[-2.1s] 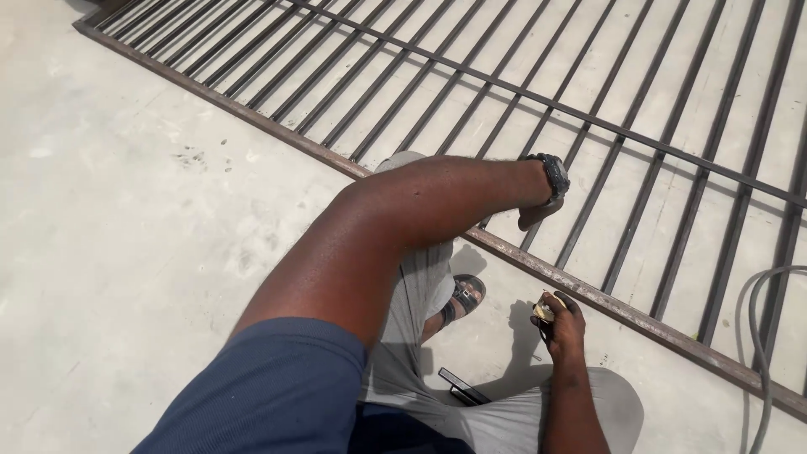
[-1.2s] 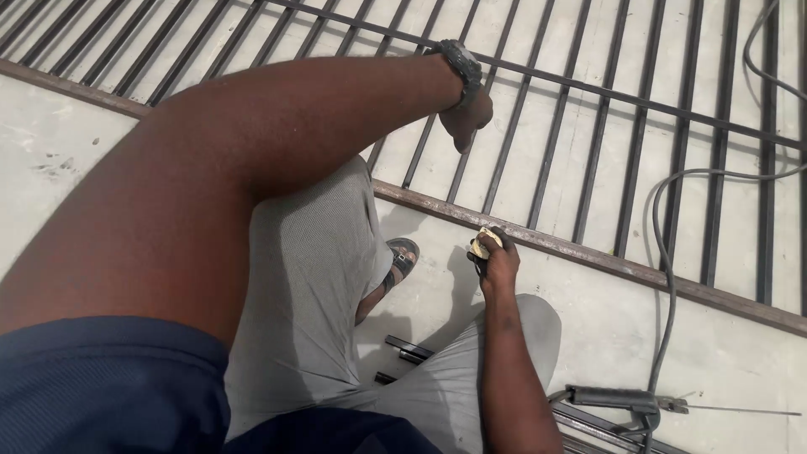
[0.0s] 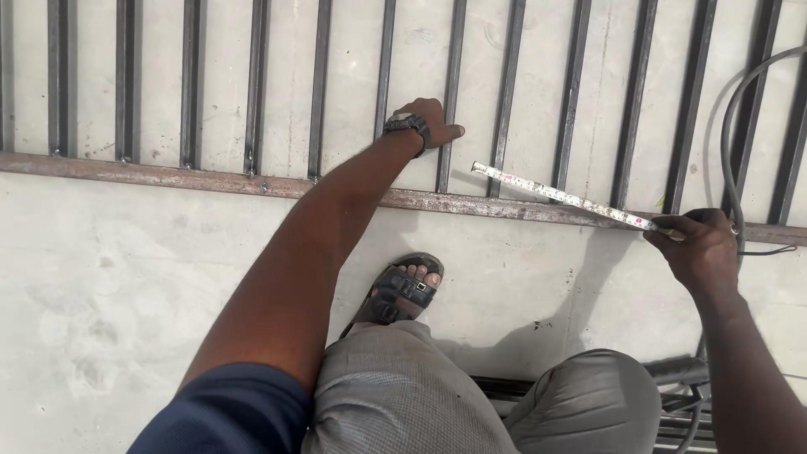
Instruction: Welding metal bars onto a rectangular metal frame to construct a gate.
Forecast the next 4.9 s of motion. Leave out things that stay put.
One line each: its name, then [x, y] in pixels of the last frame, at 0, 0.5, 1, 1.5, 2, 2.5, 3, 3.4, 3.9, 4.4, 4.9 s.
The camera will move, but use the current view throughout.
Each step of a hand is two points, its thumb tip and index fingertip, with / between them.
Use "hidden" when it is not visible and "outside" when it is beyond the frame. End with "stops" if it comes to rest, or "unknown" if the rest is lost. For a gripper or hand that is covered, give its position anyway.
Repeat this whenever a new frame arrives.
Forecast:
yellow tape measure: [676, 231] [600, 185] [581, 188] [578, 187] [579, 190] [541, 271] [538, 251] [536, 234] stops
dark square metal bar: [451, 88] [457, 95] [459, 90] [455, 101] [455, 103] [455, 103] [461, 38] outside outside outside [465, 22]
left hand: [466, 122]/[437, 122] [461, 147]/[443, 134] [463, 141]/[446, 133] [458, 138]/[445, 135] [458, 138]/[447, 133] [458, 145]/[446, 138] [454, 139]/[437, 139] [456, 126]/[442, 124] [456, 135]/[439, 136] [451, 135]/[437, 141] [442, 147]/[438, 145]
right hand: [647, 235]/[657, 222] [578, 194]/[584, 180] [557, 199]/[562, 185] [555, 196]/[560, 182] [556, 199]/[562, 184] [525, 284]/[530, 267] [452, 162]/[468, 140] [458, 140]/[451, 134] [453, 134]/[453, 137] [451, 134]/[454, 136] [452, 150]/[445, 144]

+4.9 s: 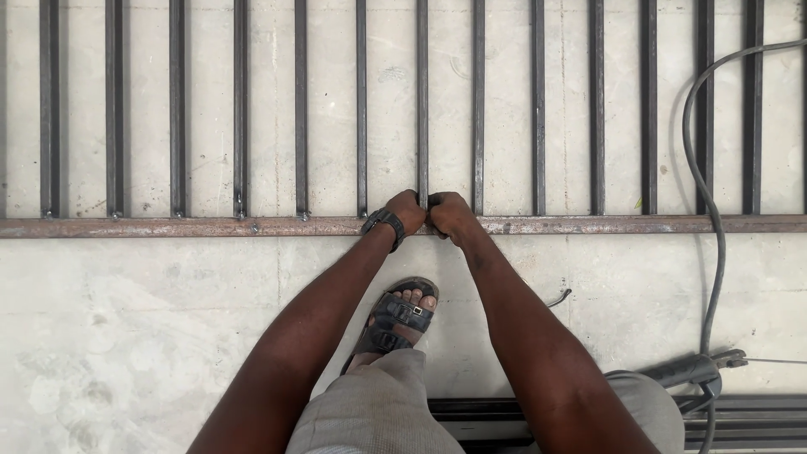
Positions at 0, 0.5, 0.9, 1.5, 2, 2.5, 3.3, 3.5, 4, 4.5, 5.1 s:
black welding electrode holder with cable: [687, 371] [687, 371] [687, 371] [687, 371] [687, 371] [687, 371] [735, 342] [747, 335] [569, 321] [520, 340] [501, 334]
dark square metal bar: [422, 103] [415, 117] [418, 121] [423, 121] [428, 90] [429, 98] [440, 32] [435, 99] [415, 150] [415, 160] [414, 188]
left hand: [420, 211]/[416, 209] [426, 195]/[418, 200] [426, 197]/[420, 203] [421, 215]/[416, 202] [418, 215]/[414, 213] [420, 212]/[417, 200] [421, 208]/[410, 177] [425, 196]/[407, 175] [415, 155]/[408, 155] [410, 163]/[403, 162] [410, 163]/[402, 165]
right hand: [429, 214]/[422, 208] [424, 217]/[421, 220] [429, 214]/[425, 218] [425, 218]/[429, 209] [430, 210]/[435, 215] [507, 237]/[524, 219] unknown

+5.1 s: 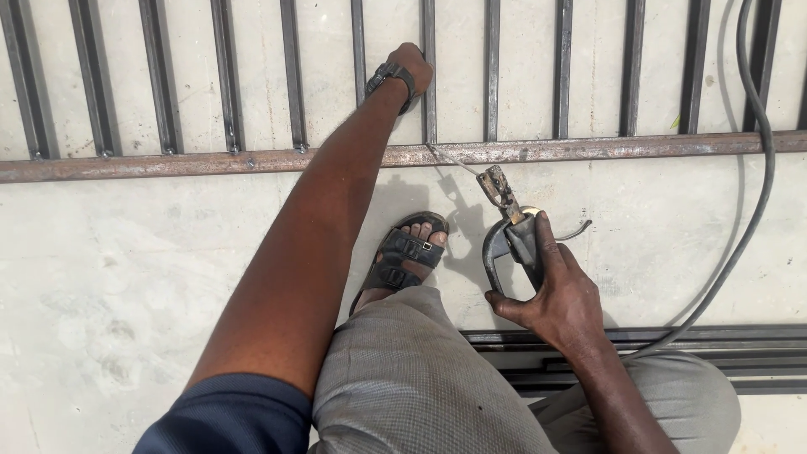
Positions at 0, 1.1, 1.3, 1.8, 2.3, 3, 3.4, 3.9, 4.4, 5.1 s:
yellow tape measure: [531, 214] [531, 214] [531, 214] [531, 214] [531, 214] [531, 214] [557, 220] [600, 207] [636, 149] [674, 116]
black welding electrode holder with cable: [525, 245] [530, 241] [533, 241] [531, 243] [570, 242] [695, 267] stops
dark square metal bar: [429, 71] [430, 73] [429, 72] [432, 65] [466, 43] stops
dark square metal bar: [492, 71] [492, 71] [492, 71] [492, 71] [492, 71] [492, 71] [492, 71] [492, 71] [492, 71] [516, 61]
left hand: [427, 69]/[418, 72] [422, 73]/[420, 76] [422, 70]/[419, 72] [428, 35]/[421, 4] [443, 31]/[428, 10] [390, 15]/[478, 39] [495, 40]/[479, 53] [598, 138]/[546, 105] [603, 145]/[560, 144] [503, 92]/[486, 80]
right hand: [488, 302]/[546, 211] [494, 299]/[552, 210] [495, 297]/[555, 211] [493, 296]/[553, 207] [515, 282]/[578, 223] [675, 241]/[712, 254] [530, 237]/[539, 197] [562, 206]/[580, 189] [592, 160]/[618, 124] [646, 135]/[654, 116]

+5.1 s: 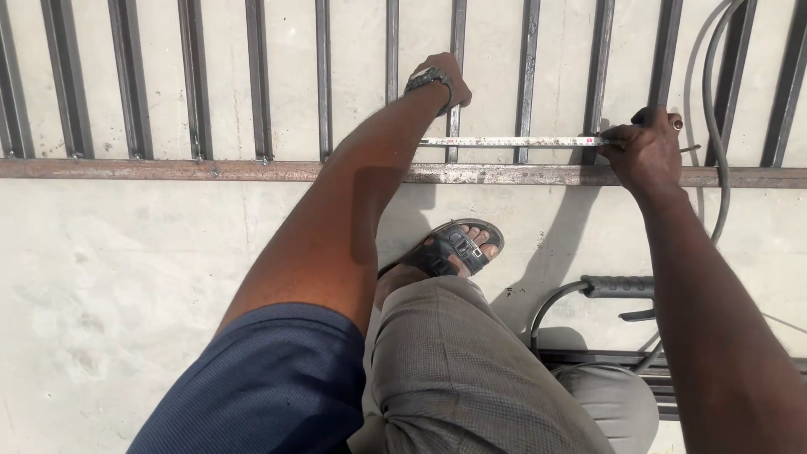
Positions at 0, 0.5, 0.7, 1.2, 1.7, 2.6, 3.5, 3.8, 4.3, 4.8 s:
yellow tape measure: [622, 139] [603, 135] [604, 134] [598, 175] [576, 216] stops
dark square metal bar: [456, 78] [463, 63] [464, 65] [459, 64] [457, 62] [464, 74] stops
left hand: [462, 105]/[448, 93] [475, 94]/[456, 83] [478, 90]/[455, 79] [475, 83]/[452, 83] [471, 87]/[458, 88] [455, 152]/[445, 144] [458, 152]/[450, 146] [463, 157]/[447, 145] [452, 152]/[448, 148] [449, 156]/[444, 151]
right hand: [599, 156]/[607, 137] [580, 152]/[586, 135] [580, 154]/[586, 135] [575, 190]/[584, 167] [496, 174]/[505, 156] [463, 150]/[464, 143] [467, 154]/[468, 144] [464, 158]/[466, 145] [472, 150]/[463, 152] [525, 182]/[545, 165]

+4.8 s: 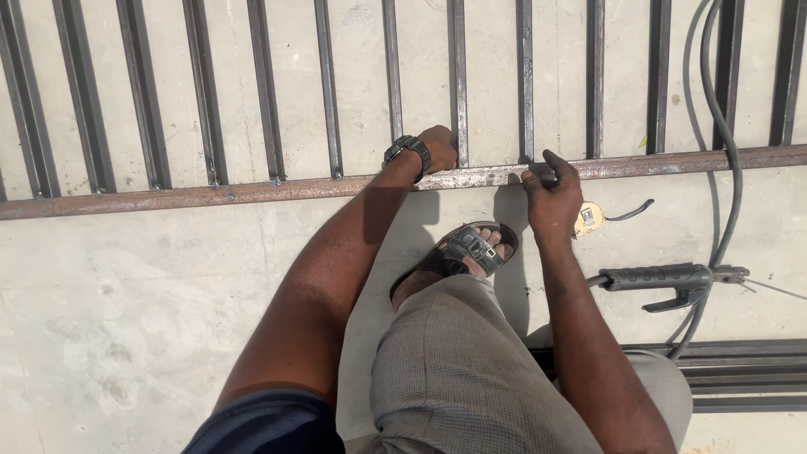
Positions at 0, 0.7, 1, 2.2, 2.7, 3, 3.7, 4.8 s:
black welding electrode holder with cable: [664, 277] [727, 276] [720, 225] [542, 242] [543, 244] [541, 247] [543, 249] [690, 322]
dark square metal bar: [458, 82] [472, 18] [470, 51] stops
left hand: [452, 162]/[447, 157] [459, 161]/[450, 135] [511, 220]/[500, 183] [520, 264]/[517, 281] [521, 263]/[518, 281] [521, 265]/[517, 282] [520, 264]/[520, 278] [509, 212]/[502, 185]
right hand: [530, 182]/[548, 164] [680, 262]/[698, 258] [650, 254]/[704, 235] [492, 307]/[559, 233] [496, 309]/[558, 232] [497, 309]/[558, 233] [496, 307]/[560, 232] [662, 311]/[685, 299]

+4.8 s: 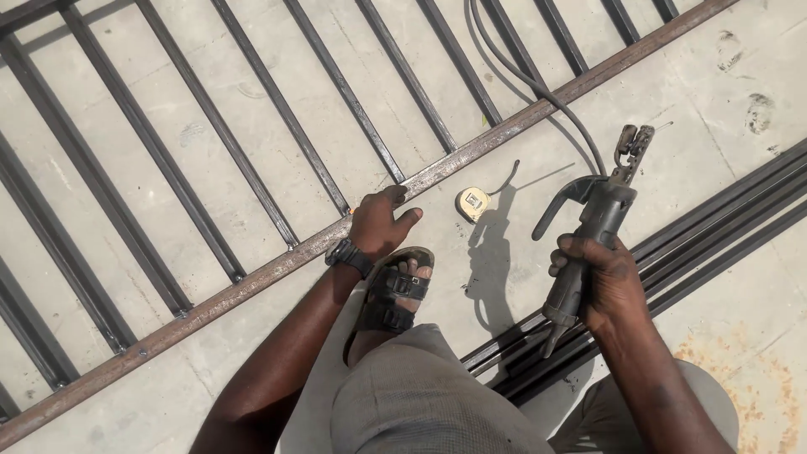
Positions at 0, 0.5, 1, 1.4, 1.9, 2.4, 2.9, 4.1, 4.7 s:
yellow tape measure: [473, 203] [398, 253] [349, 216] [301, 128] [272, 56] [516, 97] outside [518, 40] [520, 42]
black welding electrode holder with cable: [595, 240] [592, 277] [590, 314] [587, 343] [668, 163] stops
dark square metal bar: [344, 91] [344, 91] [344, 91] [344, 91] [344, 91] [344, 91] [338, 29] [324, 7] [329, 15]
left hand: [417, 214]/[402, 191] [391, 282]/[405, 254] [348, 247]/[362, 233] [315, 166]/[317, 150] [263, 61]/[246, 92] [483, 79]/[478, 102] [349, 29]/[331, 46] [355, 66]/[337, 60] [357, 69]/[344, 68]

